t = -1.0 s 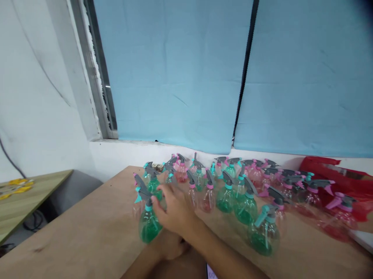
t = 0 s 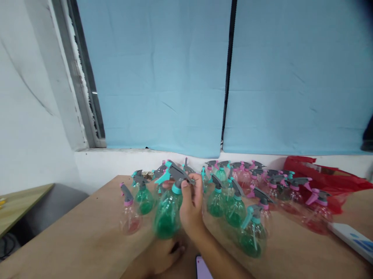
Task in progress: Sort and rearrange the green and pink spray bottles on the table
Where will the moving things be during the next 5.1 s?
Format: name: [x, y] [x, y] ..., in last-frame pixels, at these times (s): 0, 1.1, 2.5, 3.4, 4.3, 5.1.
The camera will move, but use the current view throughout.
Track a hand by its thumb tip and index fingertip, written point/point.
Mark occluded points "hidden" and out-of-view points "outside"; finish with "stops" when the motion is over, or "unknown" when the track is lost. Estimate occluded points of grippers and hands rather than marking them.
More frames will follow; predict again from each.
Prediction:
green spray bottle: [169, 209] [204, 226] [203, 226] [203, 227] [141, 223] [144, 234]
right hand: [184, 184]/[183, 180] [195, 214]/[188, 208] [198, 211]/[188, 204] [196, 210]/[189, 205] [142, 196]/[150, 204] [135, 210]/[140, 200]

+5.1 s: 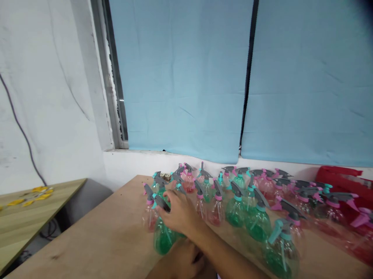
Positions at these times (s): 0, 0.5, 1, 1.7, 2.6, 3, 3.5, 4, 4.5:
pink spray bottle: [150, 214] [149, 214] [161, 171] [219, 222] [222, 232] stops
left hand: [205, 259]/[212, 253] [203, 258]/[206, 260] [200, 256]/[201, 262] stops
right hand: [159, 207]/[162, 198] [139, 194]/[147, 202] [175, 159]/[174, 155] [213, 204]/[214, 198] [218, 215]/[214, 214] [220, 218]/[216, 217] [221, 216]/[214, 211] [221, 213]/[217, 212] [221, 213]/[217, 209]

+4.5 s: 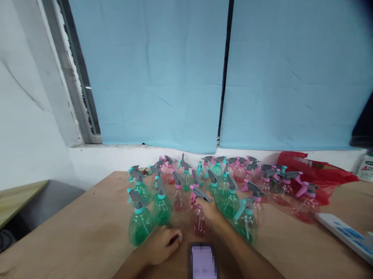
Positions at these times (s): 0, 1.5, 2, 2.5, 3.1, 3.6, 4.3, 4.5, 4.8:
pink spray bottle: [200, 218] [118, 253] [109, 258] [113, 251] stops
green spray bottle: [246, 222] [246, 222] [246, 222] [246, 222] [245, 222] [200, 212] [201, 218] stops
right hand: [196, 201]/[192, 198] [113, 228]/[116, 222] [95, 243]/[103, 230] [170, 192]/[167, 193] [247, 205]/[242, 205] [197, 197]/[193, 194] [193, 201]/[189, 194] [196, 205]/[191, 201] [199, 208]/[192, 204]

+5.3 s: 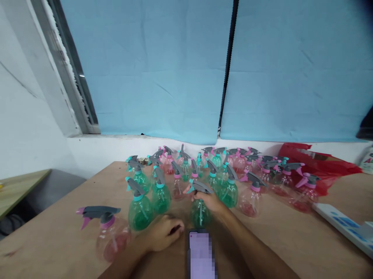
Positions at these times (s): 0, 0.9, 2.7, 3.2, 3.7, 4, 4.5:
green spray bottle: [200, 209] [201, 210] [139, 234] [139, 230] stops
pink spray bottle: [251, 198] [251, 198] [251, 198] [251, 198] [250, 199] [253, 208] [198, 208]
right hand: [196, 197]/[188, 192] [195, 196]/[188, 192] [128, 219]/[127, 209] [177, 184]/[171, 179] [252, 180]/[249, 172] [251, 189]/[247, 190] [195, 193]/[191, 189]

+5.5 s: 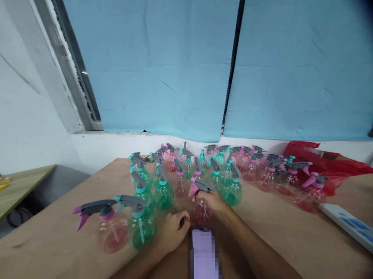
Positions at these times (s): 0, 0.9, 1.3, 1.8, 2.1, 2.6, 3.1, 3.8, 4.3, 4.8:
pink spray bottle: [202, 206] [203, 206] [204, 206] [207, 199] [235, 204] [255, 204] [251, 212] stops
green spray bottle: [232, 190] [232, 190] [232, 190] [232, 190] [232, 190] [232, 190] [232, 190] [230, 191] [231, 181] [228, 182]
right hand: [198, 196]/[194, 197] [197, 195]/[192, 193] [196, 195]/[192, 194] [201, 176]/[199, 176] [222, 170]/[226, 177] [255, 179]/[265, 188] [250, 181]/[249, 180] [237, 172]/[239, 166] [238, 162]/[237, 157] [233, 160]/[230, 155]

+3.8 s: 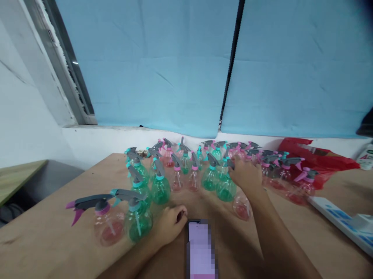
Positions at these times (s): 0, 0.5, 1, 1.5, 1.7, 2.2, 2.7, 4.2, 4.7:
green spray bottle: [226, 185] [227, 176] [225, 176] [196, 191] [195, 193] [194, 195] [198, 200] [199, 200] [199, 195]
right hand: [233, 167]/[235, 162] [234, 157]/[233, 152] [230, 155]/[227, 150] [196, 175]/[192, 170] [197, 176]/[196, 168] [191, 184]/[187, 174] [195, 188]/[188, 185] [196, 188]/[186, 184] [194, 178]/[192, 172]

